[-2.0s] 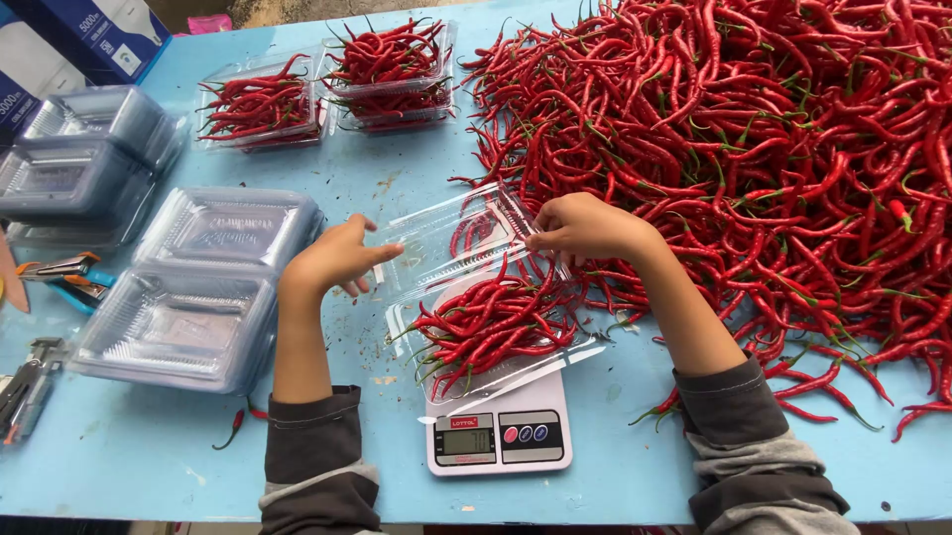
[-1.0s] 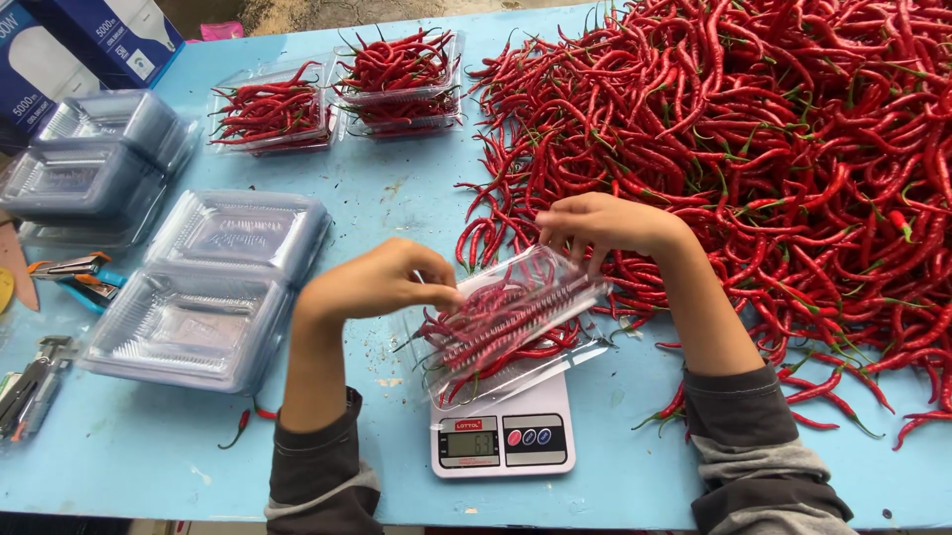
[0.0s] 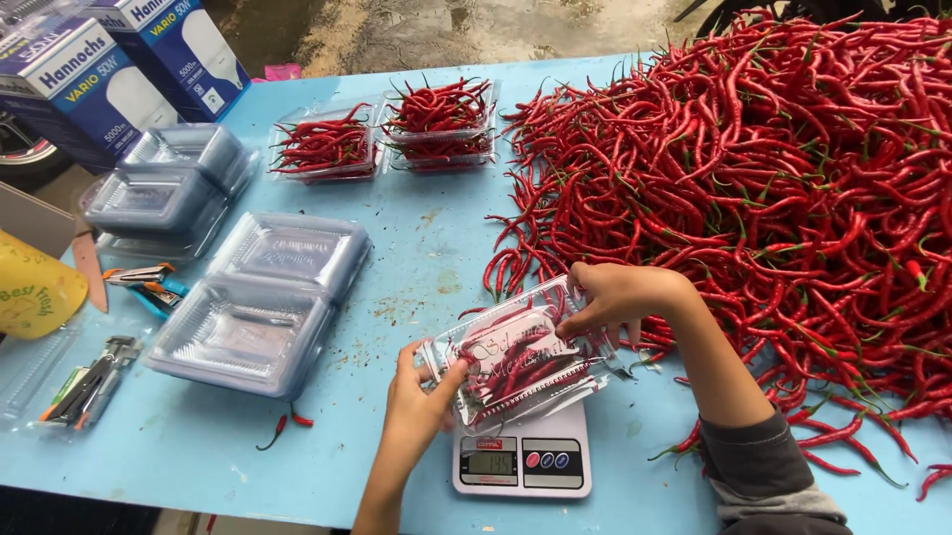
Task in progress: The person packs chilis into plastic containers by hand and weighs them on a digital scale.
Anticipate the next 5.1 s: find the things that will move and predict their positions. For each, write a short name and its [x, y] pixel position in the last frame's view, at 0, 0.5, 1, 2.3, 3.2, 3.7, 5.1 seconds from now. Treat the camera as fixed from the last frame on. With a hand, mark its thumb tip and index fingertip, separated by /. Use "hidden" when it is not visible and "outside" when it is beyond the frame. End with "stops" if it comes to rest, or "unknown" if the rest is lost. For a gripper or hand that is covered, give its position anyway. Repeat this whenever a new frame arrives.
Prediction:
clear clamshell container filled with red chilis: [515, 357] [469, 333] [290, 155] [308, 123] stops
clear plastic clamshell container: [265, 297] [265, 297] [265, 297] [265, 297] [265, 297] [240, 294] [223, 356]
left hand: [462, 363]/[434, 343] [410, 360]/[381, 328] [201, 185]/[157, 155] [237, 116]/[234, 123] [287, 218]/[284, 222] [264, 367]/[249, 373] [256, 428]/[250, 427]
right hand: [560, 335]/[579, 305] [515, 309]/[530, 286] [334, 164]/[348, 120] [308, 112]/[338, 101] [295, 195]/[297, 188] [297, 344]/[278, 335] [273, 400]/[265, 396]

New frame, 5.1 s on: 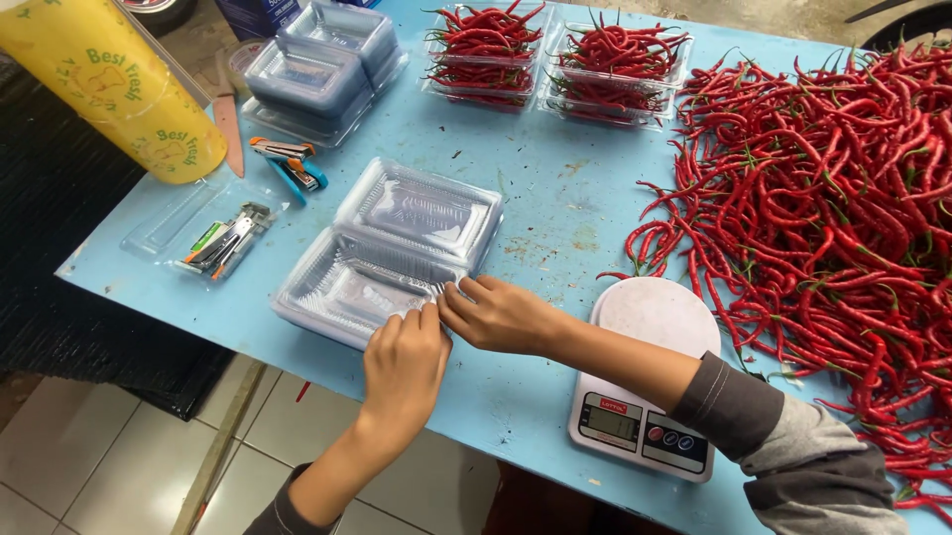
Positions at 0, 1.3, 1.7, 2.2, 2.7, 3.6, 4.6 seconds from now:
clear plastic clamshell container: [393, 253] [497, 264] [640, 272] [676, 279] [681, 278] [670, 289] [711, 286]
left hand: [430, 331]/[428, 328] [536, 318]/[536, 298] [559, 229]/[530, 197] [623, 253]/[612, 208] [633, 240]/[631, 204] [633, 264]/[619, 212] [815, 316]/[828, 313]
right hand: [453, 309]/[445, 303] [586, 257]/[581, 218] [736, 299]/[737, 245] [768, 297]/[799, 272] [923, 305]/[916, 291] [804, 321]/[833, 305] [800, 331]/[831, 328]

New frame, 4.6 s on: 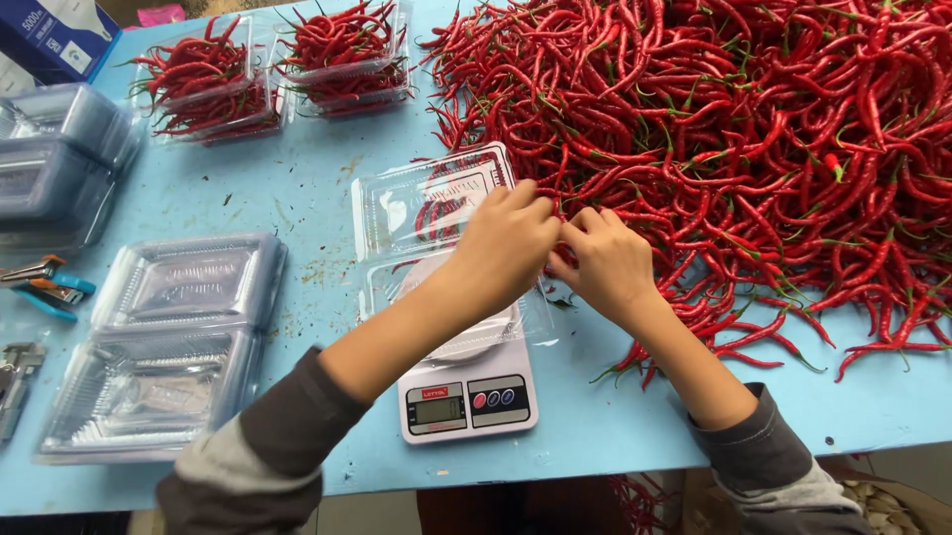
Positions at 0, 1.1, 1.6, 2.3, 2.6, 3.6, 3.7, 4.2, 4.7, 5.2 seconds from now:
curly red chili: hidden hidden [576, 213] [585, 210] [594, 194] [429, 243] [447, 258] [457, 279] [456, 288] [451, 286]
left hand: [539, 240]/[545, 235] [568, 228]/[559, 221] [557, 212]/[560, 207] [572, 201]/[577, 193] [579, 174]/[591, 155] [440, 247]/[448, 225] [444, 259]/[448, 241] [447, 280]/[444, 272] [447, 282]/[440, 275] [436, 289]/[436, 277]
right hand: [551, 255]/[571, 241] [580, 226]/[590, 215] [561, 241]/[583, 239] [561, 227]/[581, 229] [573, 210]/[592, 207] [511, 256]/[502, 240] [506, 261]/[493, 242] [495, 257]/[487, 238] [504, 260]/[497, 260] [495, 280]/[472, 276]

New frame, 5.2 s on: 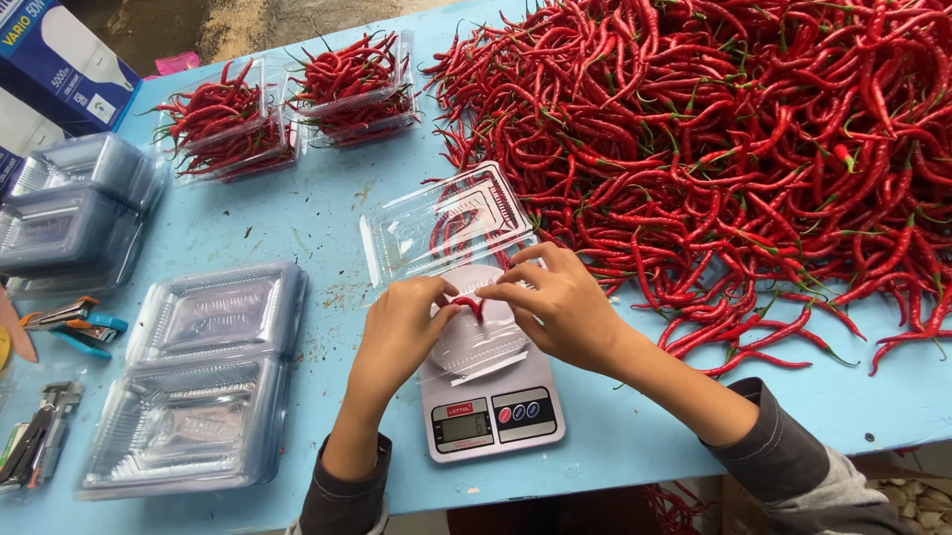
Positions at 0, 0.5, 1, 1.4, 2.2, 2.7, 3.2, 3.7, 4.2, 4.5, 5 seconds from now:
curly red chili: [470, 305] [474, 290] [479, 284] [482, 283] [480, 284] [470, 289] [473, 294] [468, 291] stops
left hand: [455, 308]/[454, 297] [461, 301]/[462, 285] [466, 298]/[469, 276] [470, 302]/[474, 276] [471, 294]/[469, 272] [464, 285]/[457, 278] [462, 279]/[460, 272] [532, 275]/[527, 275] [591, 271]/[593, 258] [584, 264]/[589, 253] [589, 249]/[599, 236]
right hand: [512, 296]/[490, 294] [502, 301]/[503, 303] [512, 285]/[514, 290] [519, 280]/[521, 284] [519, 284]/[519, 284] [603, 222]/[600, 218] [600, 238]/[606, 231] [606, 249]/[616, 239] [612, 272]/[623, 248] [614, 264]/[624, 246] [614, 257]/[631, 248]

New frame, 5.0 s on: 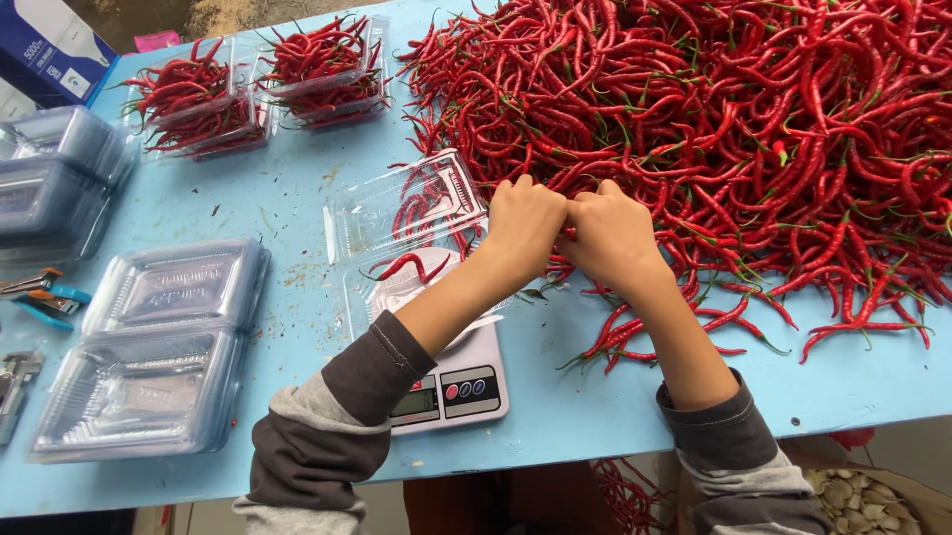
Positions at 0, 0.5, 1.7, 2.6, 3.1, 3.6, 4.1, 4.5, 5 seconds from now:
slender red chili: hidden [501, 224] [403, 247] [392, 254] [398, 275] stops
long red chili with green stem: hidden hidden [492, 142] [381, 278] [385, 285] [397, 295] stops
left hand: [538, 232]/[547, 220] [484, 208]/[492, 206] [398, 259]/[391, 259] [393, 272]/[395, 266] [403, 282]/[403, 279] [395, 272]/[411, 267] [406, 287]/[416, 282] [408, 277]/[410, 271] [409, 284]/[405, 268]
right hand: [558, 239]/[574, 231] [531, 229]/[540, 223] [559, 169]/[554, 153] [439, 266]/[443, 263] [449, 272]/[449, 271] [472, 252]/[469, 252] [456, 279]/[424, 268] [451, 286]/[440, 279] [450, 290]/[440, 278]

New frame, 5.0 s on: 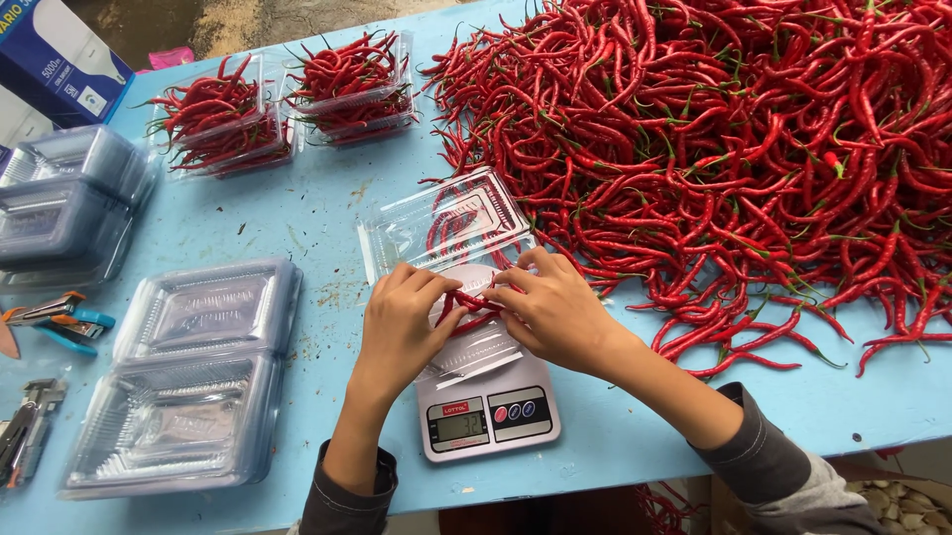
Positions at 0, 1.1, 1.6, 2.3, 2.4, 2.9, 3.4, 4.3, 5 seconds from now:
slender red chili: [479, 305] [479, 305] [495, 282] [486, 308] [486, 308] [486, 308] [486, 308] hidden hidden
left hand: [462, 307]/[459, 290] [429, 330]/[441, 275] [446, 346]/[455, 302] [430, 313]/[429, 312] [427, 314]/[425, 313] [435, 313]/[433, 304] [443, 296]/[442, 293] [594, 213]/[597, 197] [582, 195]/[584, 185]
right hand: [504, 312]/[492, 299] [497, 290]/[501, 287] [522, 265]/[525, 265] [492, 287]/[494, 287] [491, 295]/[492, 291] [489, 292]/[497, 289] [560, 249]/[561, 248] [628, 202]/[620, 192] [652, 196]/[638, 184]

